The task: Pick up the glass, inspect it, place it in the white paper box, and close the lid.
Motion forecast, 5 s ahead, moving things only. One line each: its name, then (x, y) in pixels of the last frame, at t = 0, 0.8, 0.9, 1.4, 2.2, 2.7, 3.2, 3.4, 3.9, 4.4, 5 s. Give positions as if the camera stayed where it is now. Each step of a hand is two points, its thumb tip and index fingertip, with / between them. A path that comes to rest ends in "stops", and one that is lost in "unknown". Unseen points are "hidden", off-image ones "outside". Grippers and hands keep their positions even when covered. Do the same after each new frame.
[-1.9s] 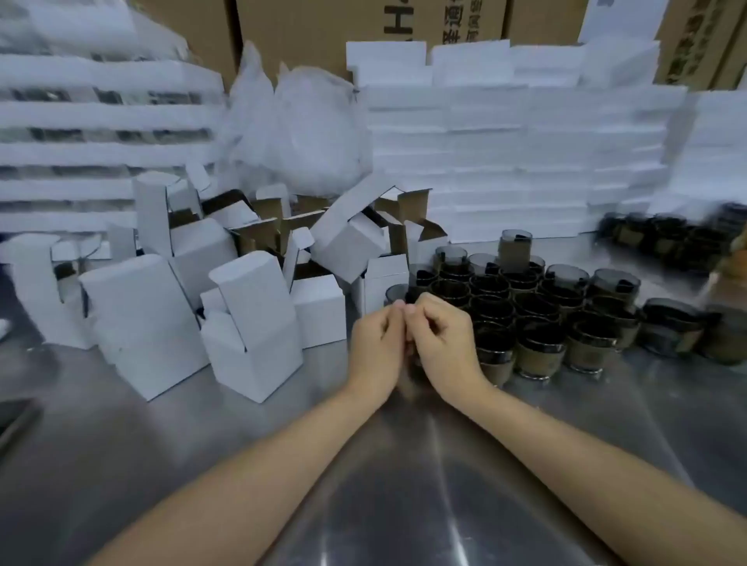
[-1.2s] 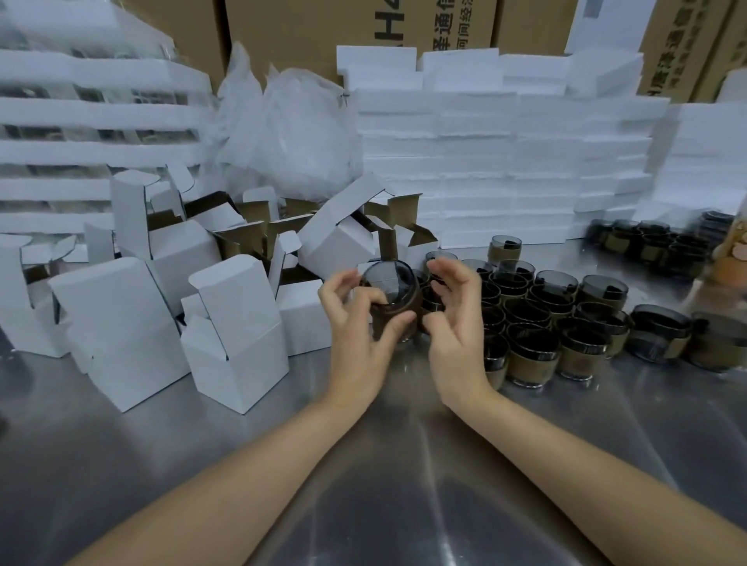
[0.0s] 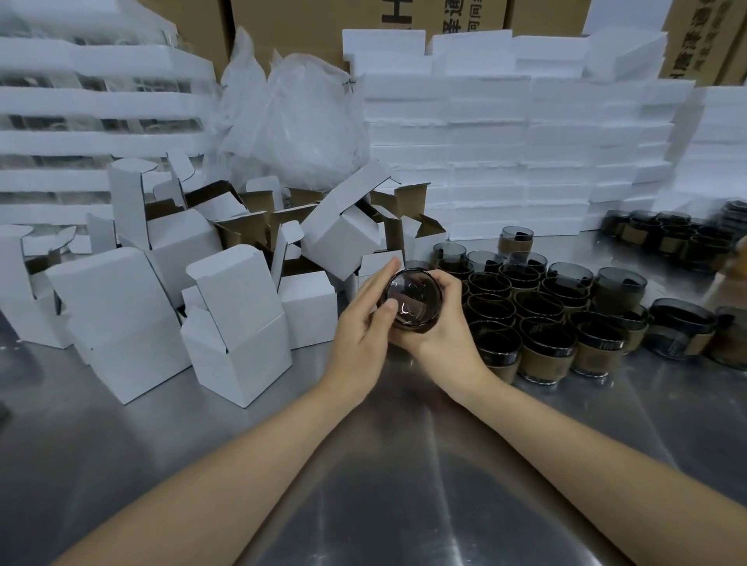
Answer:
smoked glass with brown sleeve: (412, 300) (388, 315) (390, 313) (399, 298) (403, 303) (398, 303) (394, 295) (400, 290) (391, 282) (378, 281) (396, 287)
left hand: (393, 299)/(402, 257) (410, 303)/(385, 287) (415, 311)/(386, 285) (417, 314)/(396, 261) (420, 307)/(400, 256) (407, 296)/(403, 270) (353, 274)/(386, 258) (370, 280)/(386, 256) (383, 281)/(370, 264) (343, 281)/(381, 276) (417, 310)/(375, 261)
right hand: (380, 330)/(418, 278) (374, 339)/(392, 285) (377, 337)/(394, 286) (380, 333)/(408, 282) (434, 273)/(370, 293) (427, 274)/(365, 301) (407, 291)/(390, 290) (403, 295)/(402, 275) (394, 301)/(414, 264) (396, 303)/(405, 270) (420, 281)/(383, 281)

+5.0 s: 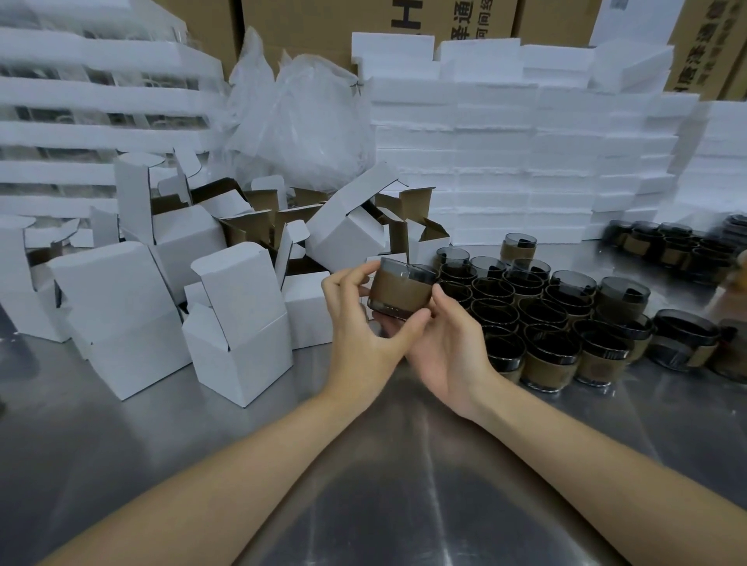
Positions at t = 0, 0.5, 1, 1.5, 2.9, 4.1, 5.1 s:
smoked glass with brown sleeve: (400, 289) (413, 294) (405, 282) (413, 281) (383, 296) hidden hidden
white paper box: (308, 307) (308, 307) (305, 272) (361, 325) (378, 347) (384, 344) (376, 345)
left hand: (422, 313)/(380, 263) (384, 293)/(391, 271) (340, 307)/(331, 263) (348, 273)/(339, 277) (348, 296)/(351, 256) (351, 287)/(380, 296) (362, 319)/(381, 318)
right hand: (425, 284)/(387, 284) (427, 290)/(385, 290) (428, 275)/(395, 275) (433, 264)/(404, 271) (381, 316)/(397, 297) (412, 293)/(389, 285) (396, 314)/(375, 319)

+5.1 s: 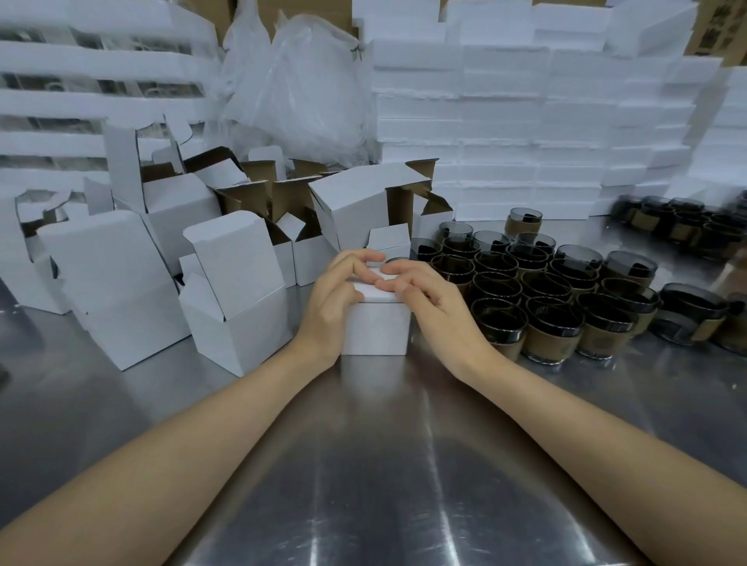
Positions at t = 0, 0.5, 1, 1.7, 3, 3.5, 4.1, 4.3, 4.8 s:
white paper box: (376, 317) (373, 306) (503, 217) (458, 212) stops
white paper box: (353, 207) (353, 207) (353, 207) (353, 207) (353, 207) (351, 204) (361, 224) (353, 221) (359, 239)
left hand: (361, 290)/(381, 289) (349, 261)/(360, 245) (403, 299)/(414, 267) (406, 300)/(409, 265) (369, 244)/(320, 195) (358, 227)/(294, 189) (368, 254)/(327, 223) (340, 251)/(318, 226) (305, 238)/(314, 219)
right hand: (396, 286)/(375, 291) (368, 318)/(376, 283) (501, 206)/(522, 189) (485, 205)/(478, 202) (384, 296)/(372, 312) (377, 300)/(362, 311) (367, 274)/(363, 239) (370, 269)/(401, 224) (361, 268)/(392, 236)

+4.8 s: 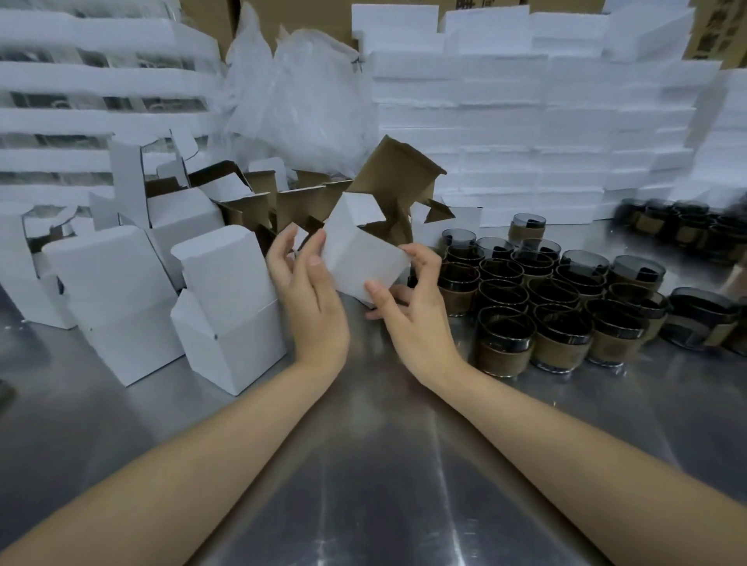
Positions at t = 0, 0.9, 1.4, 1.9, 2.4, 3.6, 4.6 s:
white paper box: (365, 251) (311, 289) stops
smoked glass with brown sleeve: hidden (401, 287) (396, 283) (380, 275) (385, 261) (394, 252) (387, 271)
left hand: (310, 250)/(318, 230) (335, 292)/(364, 271) (409, 316)/(381, 251) (406, 302)/(374, 254) (395, 286)/(374, 244) (372, 265)/(378, 247) (411, 303)/(371, 226)
right hand: (366, 279)/(397, 246) (396, 294)/(405, 272) (398, 277)/(406, 253) (412, 270)/(393, 256) (415, 265)/(405, 252) (412, 253)/(387, 256) (407, 265)/(356, 274)

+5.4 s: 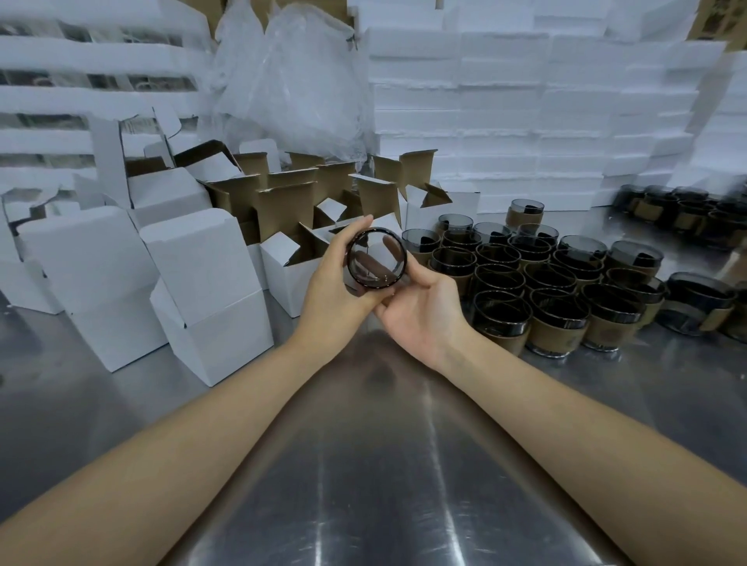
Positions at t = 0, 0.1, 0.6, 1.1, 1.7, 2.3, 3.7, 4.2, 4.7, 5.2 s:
white paper box: (294, 268) (294, 268) (294, 268) (294, 268) (294, 268) (314, 244) (373, 295) (368, 295) (364, 297) (372, 299)
smoked glass with brown sleeve: (376, 258) (377, 258) (366, 243) (373, 255) (385, 246) (392, 241) (387, 220) (364, 273) hidden hidden
left hand: (395, 289)/(371, 221) (395, 289)/(373, 221) (370, 250)/(344, 214) (337, 235)/(358, 221) (351, 250)/(361, 216) (339, 284)/(337, 216) (344, 247)/(339, 223) (331, 236)/(332, 227) (341, 261)/(348, 238) (358, 243)/(368, 246)
right hand: (401, 260)/(372, 247) (401, 260)/(372, 249) (393, 252)/(361, 247) (397, 234)/(342, 264) (410, 237)/(389, 231) (406, 232)/(408, 220) (383, 240)/(422, 221) (373, 266)/(375, 264) (385, 264)/(377, 234) (372, 256)/(371, 245)

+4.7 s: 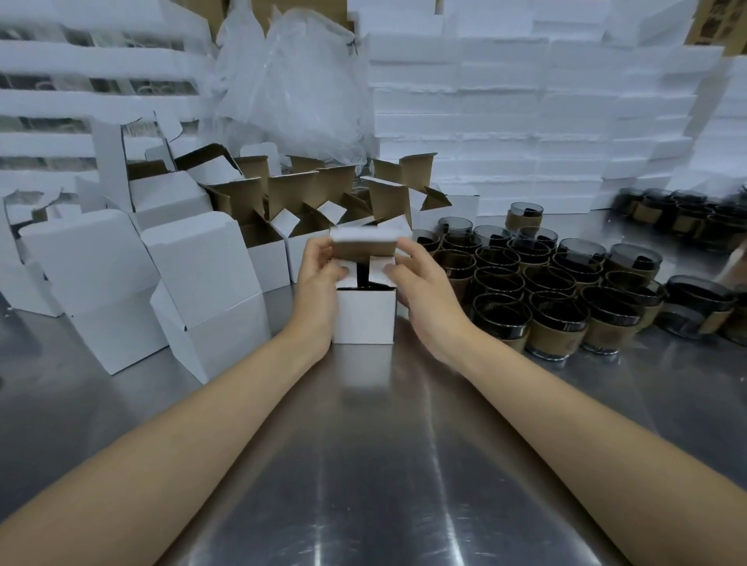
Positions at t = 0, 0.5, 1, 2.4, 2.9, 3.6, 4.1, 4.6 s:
white paper box: (364, 300) (371, 302) (372, 301) (476, 164) (460, 173) stops
left hand: (341, 263)/(348, 241) (358, 246)/(368, 249) (360, 275)/(377, 260) (382, 283)/(362, 225) (382, 288)/(368, 225) (384, 287)/(373, 230) (391, 280)/(396, 266) (379, 265)/(344, 218)
right hand: (385, 267)/(377, 237) (372, 259)/(371, 248) (379, 274)/(358, 273) (483, 193)/(492, 145) (485, 178)/(477, 160) (377, 214)/(378, 160) (378, 273)/(371, 233) (375, 260)/(399, 227)

